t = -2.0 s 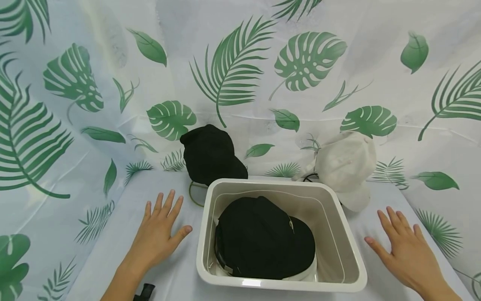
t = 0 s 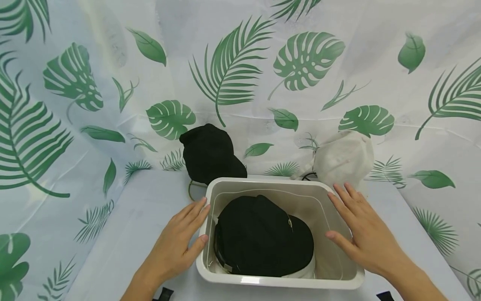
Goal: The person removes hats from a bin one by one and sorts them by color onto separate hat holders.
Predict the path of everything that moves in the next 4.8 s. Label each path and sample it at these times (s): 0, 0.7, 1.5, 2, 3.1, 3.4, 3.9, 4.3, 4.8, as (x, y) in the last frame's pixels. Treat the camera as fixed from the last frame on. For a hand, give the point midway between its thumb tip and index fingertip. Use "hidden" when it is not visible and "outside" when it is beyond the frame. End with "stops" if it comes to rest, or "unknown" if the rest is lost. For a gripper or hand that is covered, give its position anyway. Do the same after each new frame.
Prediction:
black cap with metal emblem: (260, 236) (260, 236) (260, 236) (260, 236) (259, 238) (259, 238) (263, 236) (266, 232) (270, 227)
right hand: (334, 212) (312, 210) (291, 216) (283, 220) (281, 219) (282, 218) (288, 217) (294, 213) (299, 206)

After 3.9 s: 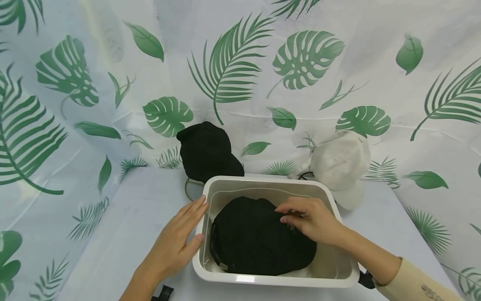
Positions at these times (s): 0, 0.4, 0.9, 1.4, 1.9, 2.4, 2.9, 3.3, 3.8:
black cap with metal emblem: (260, 235) (263, 231) (268, 226) (271, 217) (278, 201) (273, 179) (262, 162) (254, 152) (241, 142)
right hand: (285, 216) (291, 212) (297, 205) (303, 196) (314, 181) (313, 160) (298, 142) (289, 132) (274, 122)

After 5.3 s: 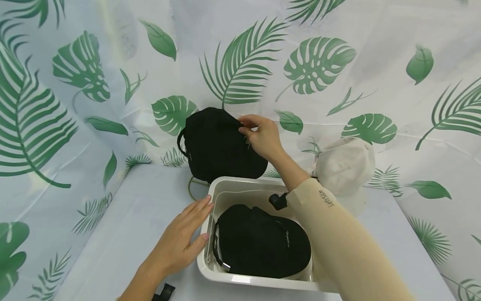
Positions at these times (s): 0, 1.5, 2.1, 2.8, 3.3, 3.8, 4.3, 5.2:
black cap with metal emblem: (222, 144) (215, 151) stops
right hand: (247, 125) (247, 141) (252, 138) (272, 136) (289, 144) (297, 161) (300, 181) (293, 212)

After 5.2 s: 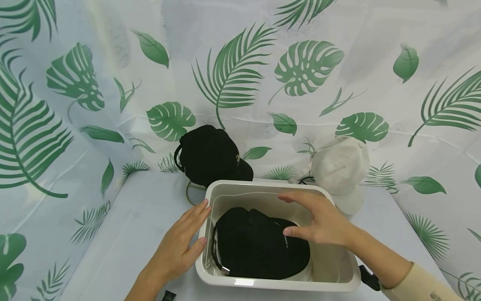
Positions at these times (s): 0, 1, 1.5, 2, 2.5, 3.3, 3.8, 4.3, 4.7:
black cap with white lettering: (259, 243) (259, 243) (259, 243) (258, 243) (259, 243) (262, 240) (266, 238) (269, 235) (271, 230)
right hand: (289, 213) (282, 220) (276, 228) (275, 229) (278, 228) (284, 222) (289, 216) (294, 211) (298, 206)

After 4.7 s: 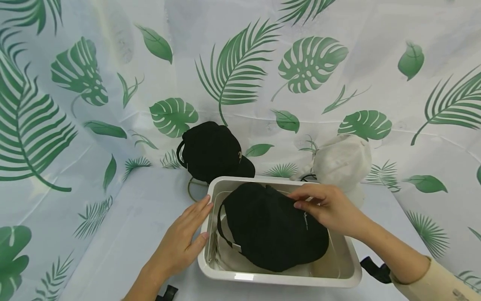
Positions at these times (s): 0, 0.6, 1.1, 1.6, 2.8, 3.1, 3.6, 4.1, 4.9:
black cap with white lettering: (273, 227) (276, 221) (278, 214) (278, 203) (265, 153) (254, 144) (242, 139) (231, 141) (219, 144)
right hand: (301, 203) (306, 196) (307, 187) (310, 175) (298, 129) (288, 121) (276, 115) (261, 119) (246, 122)

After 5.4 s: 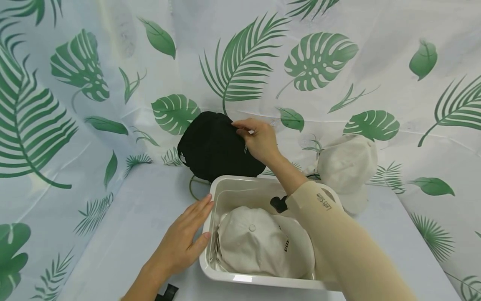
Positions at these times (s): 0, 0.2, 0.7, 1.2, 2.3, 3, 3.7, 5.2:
right hand: (245, 127) (245, 129) (248, 135) (253, 133) (284, 150) (302, 172) (306, 196) (285, 228)

